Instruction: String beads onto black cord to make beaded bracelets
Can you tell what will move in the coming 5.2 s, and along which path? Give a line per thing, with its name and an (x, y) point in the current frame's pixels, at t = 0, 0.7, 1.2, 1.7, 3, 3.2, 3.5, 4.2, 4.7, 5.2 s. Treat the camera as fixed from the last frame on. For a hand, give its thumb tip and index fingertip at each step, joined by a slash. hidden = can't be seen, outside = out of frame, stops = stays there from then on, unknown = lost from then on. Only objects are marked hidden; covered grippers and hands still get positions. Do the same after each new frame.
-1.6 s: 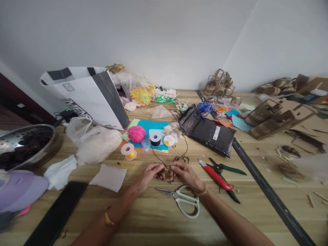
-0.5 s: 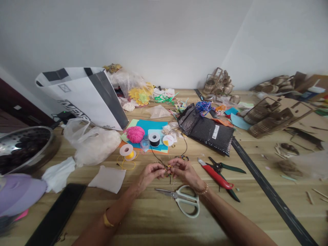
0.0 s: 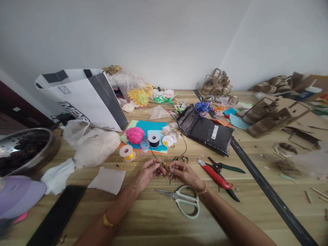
multicolored beaded bracelet: (164, 169) (180, 163) (182, 163) (184, 167) (195, 165) stops
left hand: (160, 164)/(160, 165) (162, 167)/(163, 167) (158, 164)/(158, 164) (157, 169)/(162, 166) (160, 165)/(159, 166) (160, 165)/(159, 167) (159, 163)/(157, 164) (151, 158)/(150, 157) (150, 157)/(148, 151) (161, 164)/(161, 165)
right hand: (169, 170)/(169, 170) (186, 157)/(184, 157) (188, 161)/(185, 161) (189, 167)/(188, 168) (168, 158)/(162, 151) (166, 158)/(159, 152) (164, 158)/(163, 161) (168, 155)/(169, 159) (172, 153)/(169, 153) unknown

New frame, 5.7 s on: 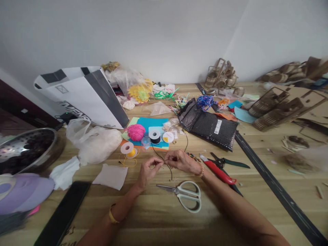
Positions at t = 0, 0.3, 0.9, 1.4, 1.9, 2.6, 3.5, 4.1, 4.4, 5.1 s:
left hand: (163, 163)/(163, 165) (166, 171)/(168, 174) (170, 181)/(170, 183) (160, 163)/(161, 163) (159, 160)/(159, 160) (159, 161)/(159, 159) (159, 162)/(160, 160) (160, 163)/(161, 162) (160, 163)/(160, 162) (160, 162)/(158, 164)
right hand: (165, 162)/(167, 165) (173, 157)/(173, 157) (169, 159)/(170, 160) (163, 158)/(164, 161) (162, 160)/(163, 163) (161, 162)/(162, 165) stops

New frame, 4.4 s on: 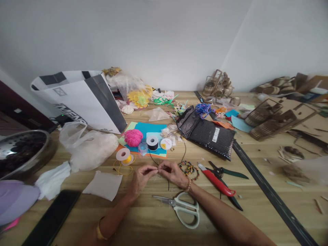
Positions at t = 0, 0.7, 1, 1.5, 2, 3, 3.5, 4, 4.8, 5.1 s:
left hand: (157, 171)/(157, 171) (158, 171)/(155, 173) (157, 170)/(156, 173) (157, 170)/(157, 173) (157, 170)/(156, 173) (156, 169)/(155, 173) (158, 171)/(157, 174) (159, 171)/(159, 174) (155, 140)/(155, 137) (158, 119)/(153, 110)
right hand: (158, 171)/(158, 173) (157, 172)/(158, 172) (157, 173)/(156, 172) (158, 172)/(158, 172) (160, 172)/(159, 173) (160, 170)/(160, 172) (159, 173)/(160, 178) (158, 172)/(160, 175) (163, 169)/(165, 171) (163, 169)/(166, 171)

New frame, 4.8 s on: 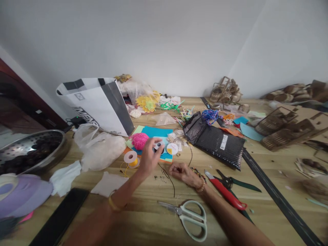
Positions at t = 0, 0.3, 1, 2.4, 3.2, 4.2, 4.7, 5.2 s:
clear plastic zip bag: (165, 120) (167, 119) (171, 143) (162, 167) (159, 160) (176, 167) (179, 177) (178, 179)
left hand: (162, 145)/(162, 141) (165, 123)/(160, 115) (154, 151)/(150, 151) (167, 199)/(167, 204) (170, 182)/(168, 178) (147, 165)/(158, 170) (157, 166)/(155, 176) (153, 165)/(151, 179)
right hand: (170, 174)/(171, 176) (170, 174)/(172, 176) (171, 172)/(172, 174) (177, 166)/(178, 172) (177, 164)/(180, 170) (189, 165)/(195, 176) (192, 172)/(196, 179) (190, 173)/(196, 182)

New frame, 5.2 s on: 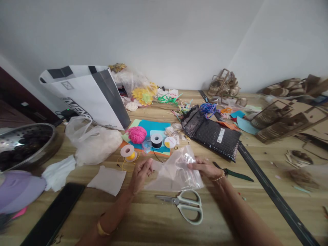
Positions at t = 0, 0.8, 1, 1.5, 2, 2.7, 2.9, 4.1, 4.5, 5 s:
clear plastic zip bag: (176, 172) (175, 162) (175, 163) (175, 163) (173, 150) (173, 150) (171, 147) (177, 151) (199, 155) (238, 173)
left hand: (151, 159)/(148, 172) (157, 163)/(156, 171) (160, 165)/(157, 173) (158, 166)/(154, 174) (158, 166)/(155, 179) (156, 166)/(161, 173) (154, 165)/(153, 177) (161, 169)/(163, 173) (154, 159)/(157, 162) (156, 169)/(160, 164)
right hand: (187, 166)/(193, 175) (189, 158)/(192, 169) (190, 159)/(193, 171) (190, 157)/(193, 167) (184, 191)/(184, 183) (171, 178)/(176, 186) (176, 175)/(185, 180) unknown

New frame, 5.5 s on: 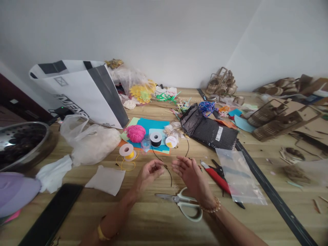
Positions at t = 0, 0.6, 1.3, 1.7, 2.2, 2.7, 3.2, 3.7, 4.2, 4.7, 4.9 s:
left hand: (166, 170)/(164, 166) (163, 169)/(161, 172) (163, 170)/(162, 174) (165, 172)/(164, 175) (154, 175)/(149, 173) (157, 171)/(155, 171) (154, 170)/(150, 170) (157, 167)/(155, 168) (163, 167)/(161, 166) (157, 162)/(160, 158) (160, 166)/(164, 160)
right hand: (192, 157)/(179, 159) (170, 163)/(164, 157) (170, 171)/(163, 164) (166, 174)/(162, 173) (170, 169)/(169, 172) (165, 175)/(165, 178) (164, 175)/(164, 178) (166, 171)/(166, 173) (169, 165)/(169, 168) (170, 163)/(169, 167) (171, 162)/(169, 165)

